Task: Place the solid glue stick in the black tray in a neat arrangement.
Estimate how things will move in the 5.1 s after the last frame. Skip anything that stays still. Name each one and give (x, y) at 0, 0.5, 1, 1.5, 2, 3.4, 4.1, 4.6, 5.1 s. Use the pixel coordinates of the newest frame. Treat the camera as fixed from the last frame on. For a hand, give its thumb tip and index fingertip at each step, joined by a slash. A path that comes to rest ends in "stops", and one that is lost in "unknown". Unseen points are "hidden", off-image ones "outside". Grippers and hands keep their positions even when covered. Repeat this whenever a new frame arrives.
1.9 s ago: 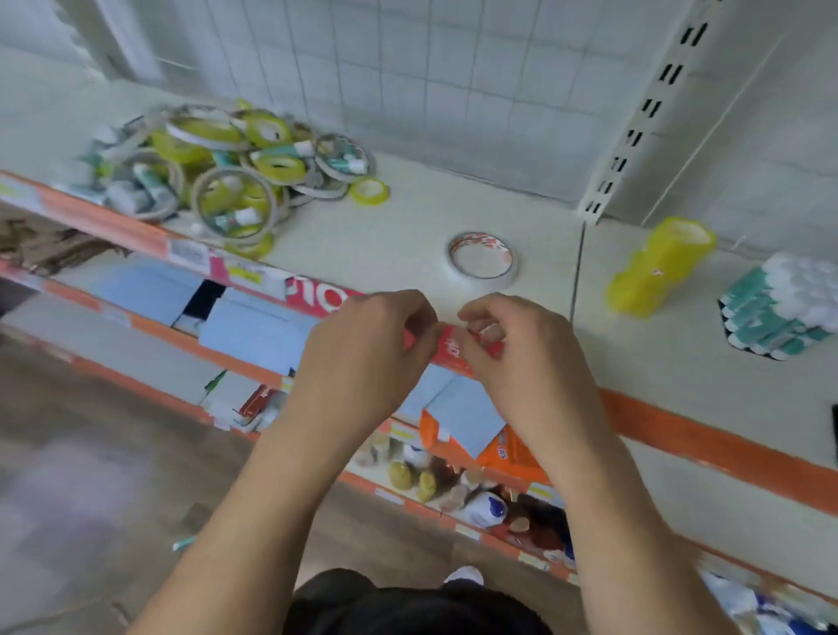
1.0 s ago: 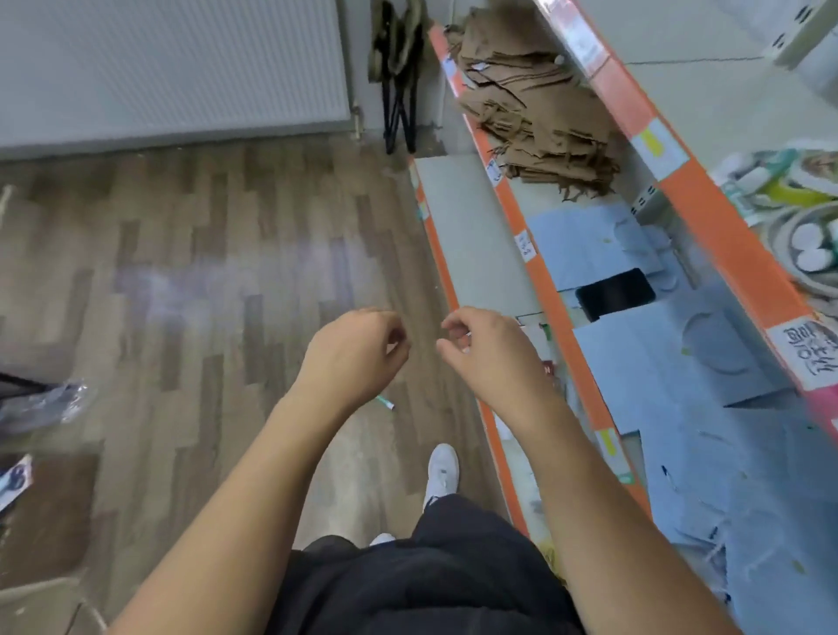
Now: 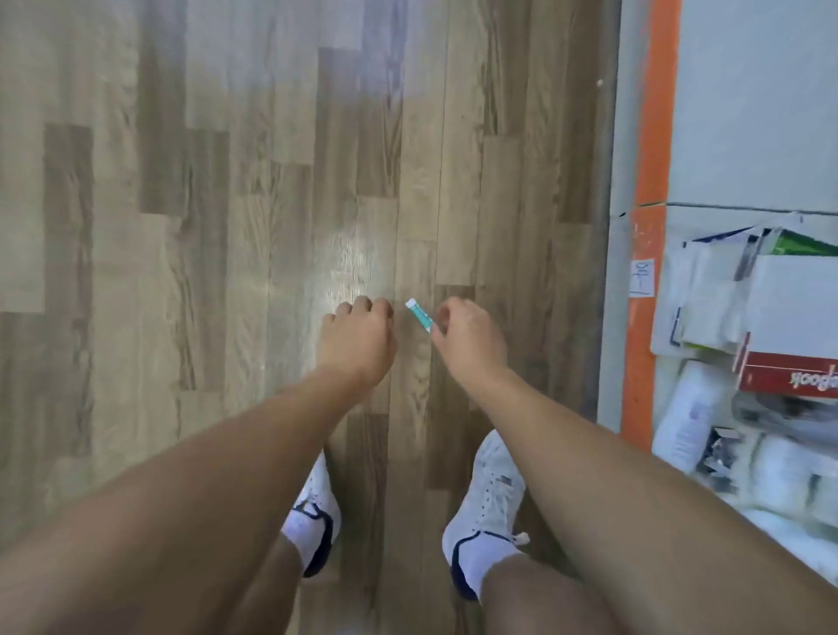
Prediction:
green and white glue stick: (420, 316) (422, 304) (801, 227) hidden hidden hidden hidden hidden hidden
left hand: (388, 322)/(384, 308) (385, 307)/(384, 291) (706, 167)/(618, 165) unknown
right hand: (436, 324)/(443, 319) (421, 315)/(428, 302) (802, 265)/(787, 214) unknown

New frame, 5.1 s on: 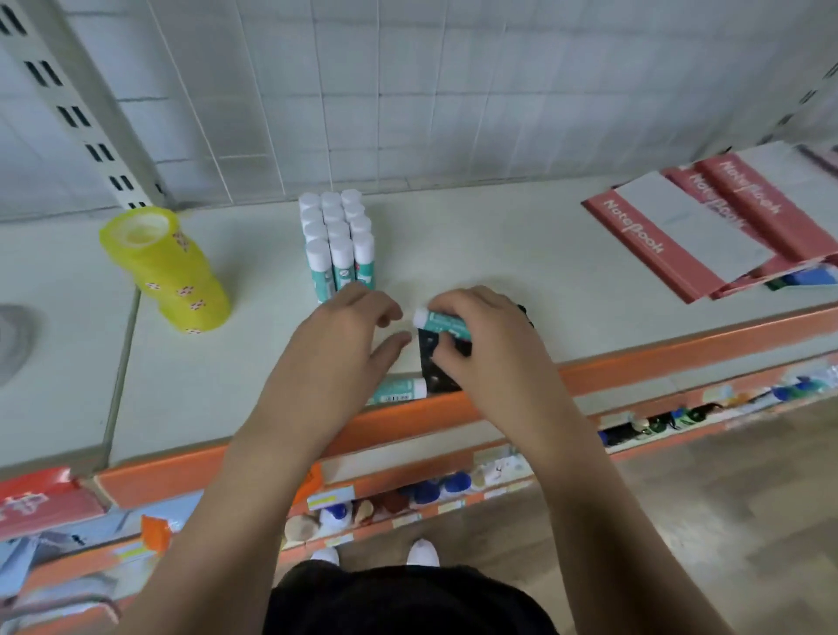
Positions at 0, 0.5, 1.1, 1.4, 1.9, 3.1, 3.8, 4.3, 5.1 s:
green and white glue stick: (444, 323) (462, 311) (489, 279) (469, 284) (465, 290) (470, 284) stops
green and white glue stick: (397, 391) (397, 391) (397, 391) (397, 391) (397, 391) (391, 362) (426, 306) (422, 330) (428, 280)
black tray with holes: (437, 364) (437, 364) (448, 352) (446, 354) (446, 355) (431, 326) (435, 351) (435, 347) (435, 340)
left hand: (408, 332)/(401, 316) (423, 318)/(409, 324) (446, 330)/(436, 309) (446, 329)/(437, 306) (446, 330)/(435, 308) (408, 366)/(414, 346) (438, 312)/(444, 274) (433, 330)/(420, 314) (434, 273)/(423, 244)
right hand: (445, 331)/(430, 304) (451, 318)/(443, 281) (469, 290)/(482, 255) (459, 298)/(459, 273) (458, 300)/(459, 284) (420, 352)/(423, 349) (442, 350)/(428, 332) (441, 336)/(433, 319) (441, 348)/(438, 324)

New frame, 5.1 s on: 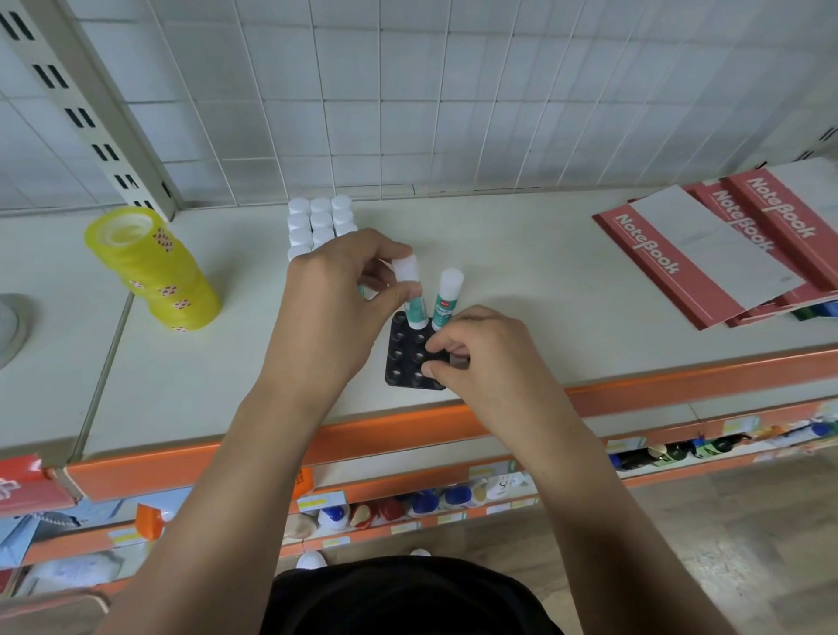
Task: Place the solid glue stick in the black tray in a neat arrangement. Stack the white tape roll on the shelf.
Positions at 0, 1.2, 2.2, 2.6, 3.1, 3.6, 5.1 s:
left hand: (415, 286)/(405, 256) (424, 307)/(406, 253) outside outside outside outside outside
right hand: (423, 363)/(423, 337) (434, 358)/(426, 343) outside outside outside outside outside

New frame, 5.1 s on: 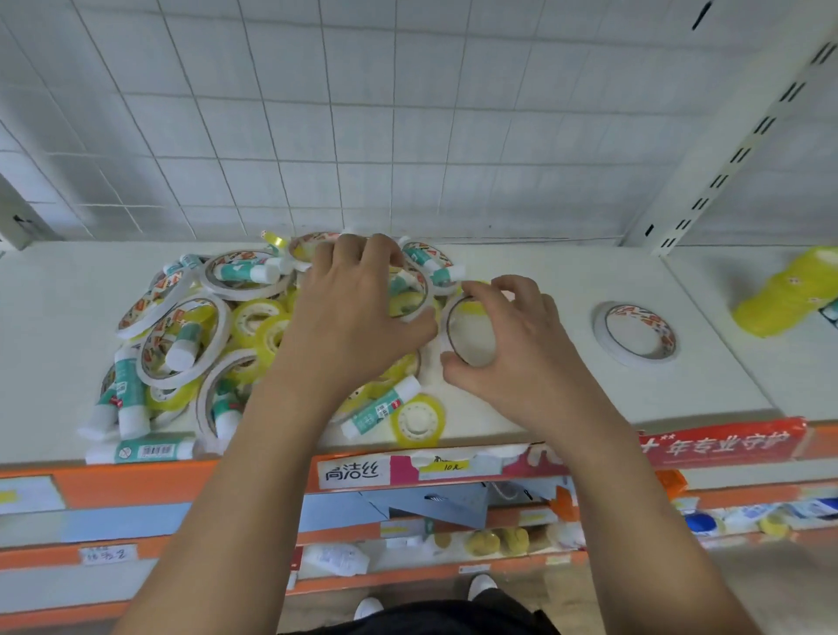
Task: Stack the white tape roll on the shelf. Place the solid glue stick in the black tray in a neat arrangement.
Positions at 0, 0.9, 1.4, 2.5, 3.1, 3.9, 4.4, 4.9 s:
white tape roll: (477, 330) (633, 330) hidden (644, 336) (645, 326) stops
white tape roll: (399, 291) (587, 307) (661, 323) (644, 323) (649, 317) stops
green and white glue stick: (360, 344) (360, 344) (360, 344) (360, 344) (360, 344) (371, 352) (378, 357) (387, 320)
left hand: (428, 315)/(395, 264) (626, 335)/(593, 289) (703, 351)/(663, 297) (664, 371)/(618, 337) (626, 368)/(585, 325) (445, 345)/(430, 336) (357, 356)/(385, 332) (381, 329)/(392, 300)
right hand: (442, 357)/(463, 283) (628, 356)/(625, 286) (672, 378)/(661, 297) (664, 380)/(669, 335) (678, 361)/(695, 274) (472, 342)/(461, 329) (421, 322)/(415, 312) (417, 288)/(385, 276)

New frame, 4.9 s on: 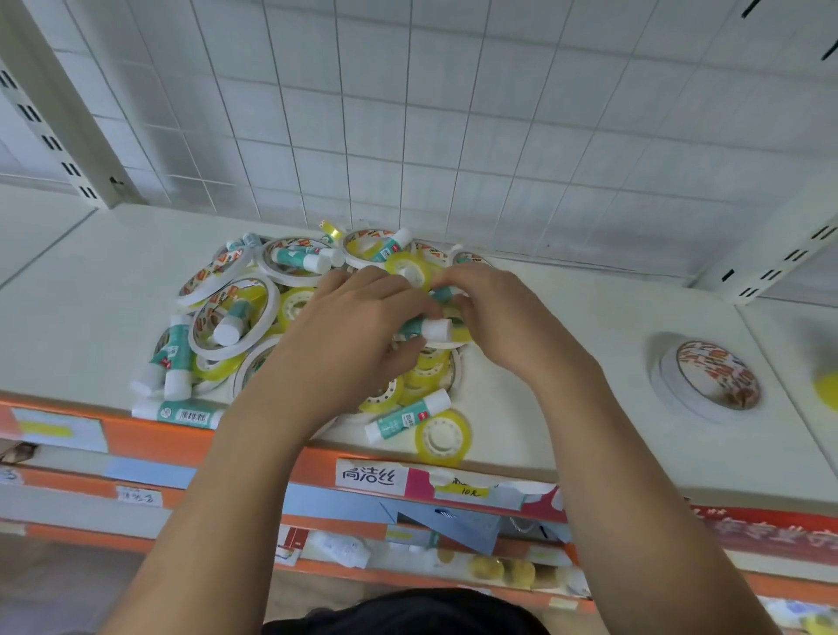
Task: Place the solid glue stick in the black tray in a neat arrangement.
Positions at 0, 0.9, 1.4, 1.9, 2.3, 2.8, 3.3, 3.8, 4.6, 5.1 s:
green and white glue stick: (445, 293) (609, 375) outside outside outside outside outside outside outside outside
green and white glue stick: (427, 329) (555, 375) (811, 464) outside outside outside outside stops
left hand: (419, 337)/(435, 309) (550, 386)/(569, 363) (828, 472)/outside outside outside outside outside outside outside outside
right hand: (462, 300)/(431, 283) (607, 389)/(598, 361) outside outside outside outside outside outside outside outside

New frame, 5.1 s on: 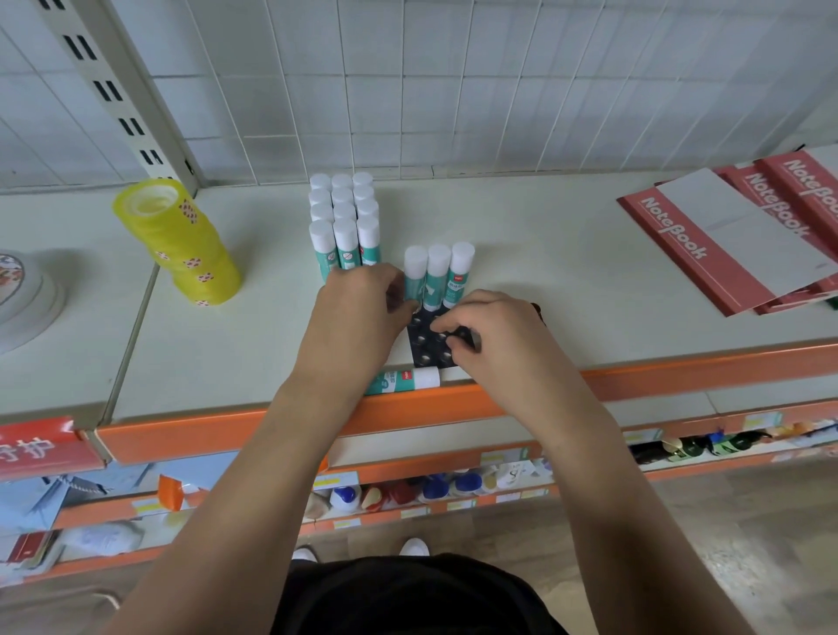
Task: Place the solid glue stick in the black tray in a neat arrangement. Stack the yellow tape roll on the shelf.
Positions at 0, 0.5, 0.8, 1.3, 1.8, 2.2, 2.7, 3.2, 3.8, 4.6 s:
black tray with holes: (436, 339) (436, 339) (436, 342) (436, 342) (456, 338) (453, 330) (452, 331) (422, 336) hidden hidden
green and white glue stick: (401, 380) (420, 377) (424, 347) (434, 327) (464, 303) (466, 281) (462, 288) hidden hidden hidden
left hand: (407, 301)/(400, 299) (424, 386)/(426, 372) (418, 344)/(422, 338) (433, 329)/(432, 323) (441, 346)/(438, 312) (443, 349)/(444, 319) (433, 350)/(438, 321) (374, 331)/(363, 323) outside outside
right hand: (453, 337)/(431, 321) (451, 331)/(434, 318) (431, 336)/(432, 340) (440, 319)/(447, 312) (481, 275)/(489, 265) (477, 268)/(481, 256) (468, 271)/(469, 260) (387, 263)/(381, 248) outside outside

